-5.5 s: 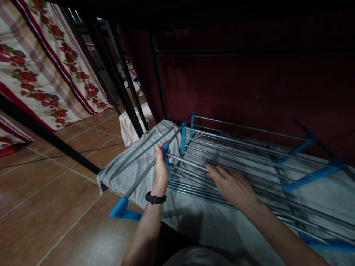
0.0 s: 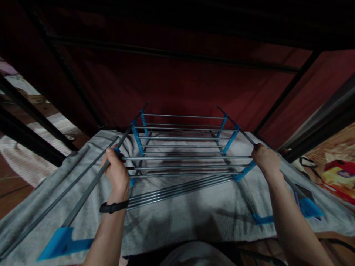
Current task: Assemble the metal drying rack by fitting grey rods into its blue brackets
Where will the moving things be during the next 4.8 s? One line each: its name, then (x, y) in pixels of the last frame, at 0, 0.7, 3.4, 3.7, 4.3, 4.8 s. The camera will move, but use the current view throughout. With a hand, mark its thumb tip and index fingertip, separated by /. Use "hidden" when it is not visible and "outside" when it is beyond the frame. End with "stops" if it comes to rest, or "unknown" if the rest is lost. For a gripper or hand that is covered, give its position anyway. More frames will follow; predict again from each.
grey metal rod: (186, 157) (188, 160) (194, 157) stops
bunch of grey metal rods: (182, 190) (182, 190) (193, 203) (190, 200) (192, 205) (192, 203)
left hand: (109, 151)/(119, 149) (103, 154)/(114, 148) (137, 180)/(122, 168) (171, 194)/(172, 188) (177, 214)/(183, 202) (170, 201)/(178, 194)
right hand: (256, 149)/(256, 150) (258, 149)/(258, 150) (195, 206)/(190, 203) (192, 207)/(187, 198) (201, 215)/(196, 210) (201, 200)/(199, 197)

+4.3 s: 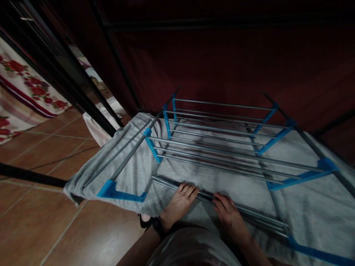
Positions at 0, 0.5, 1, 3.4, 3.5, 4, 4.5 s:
grey metal rod: hidden (208, 189) (216, 182) (204, 184) (205, 184) (205, 169) (204, 169)
left hand: (192, 199)/(200, 191) (188, 186)/(196, 181) (198, 178)/(203, 177) (270, 190)/(269, 186) (270, 190)/(269, 187) (267, 187)/(270, 186) (267, 186)/(266, 184)
right hand: (216, 209)/(212, 202) (219, 195)/(217, 190) (226, 190)/(224, 185) unknown

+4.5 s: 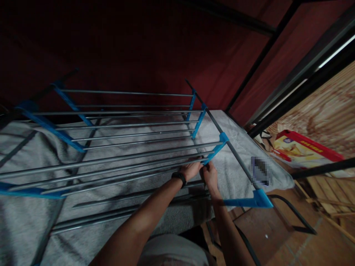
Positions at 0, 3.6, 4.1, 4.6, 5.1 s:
grey metal rod: (146, 176) (154, 173) (156, 171) (156, 174) (155, 174)
left hand: (202, 166)/(203, 164) (64, 198)/(66, 199) (68, 202)/(71, 196) (67, 212)/(63, 197) (108, 237)/(119, 218)

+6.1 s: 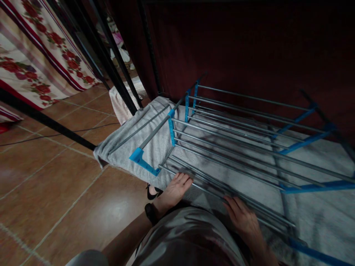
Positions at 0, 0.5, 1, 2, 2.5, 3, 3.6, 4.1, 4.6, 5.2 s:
grey metal rod: (210, 193) (217, 190) (214, 200) (208, 206) (207, 207) (207, 206) (207, 205) (206, 194) (206, 192) (205, 189)
left hand: (186, 186)/(193, 183) (189, 185)/(197, 180) (184, 194)/(194, 188) (183, 199)/(191, 194) (183, 198)/(190, 196) (183, 200)/(190, 196) (187, 199)/(194, 194) (241, 214)/(249, 214) (251, 219)/(263, 224) (251, 220)/(263, 225)
right hand: (226, 207)/(224, 199) (233, 204)/(229, 195) (232, 215)/(228, 204) (224, 223)/(221, 212) (222, 222)/(217, 214) (223, 222)/(218, 214) (221, 218)/(216, 210) unknown

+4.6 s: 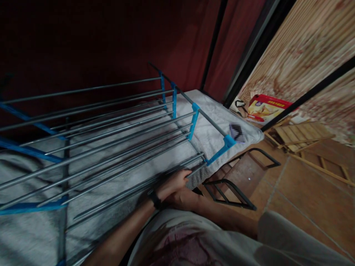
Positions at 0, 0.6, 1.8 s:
right hand: (168, 197)/(167, 201) (211, 169)/(208, 163) (210, 165)/(208, 166)

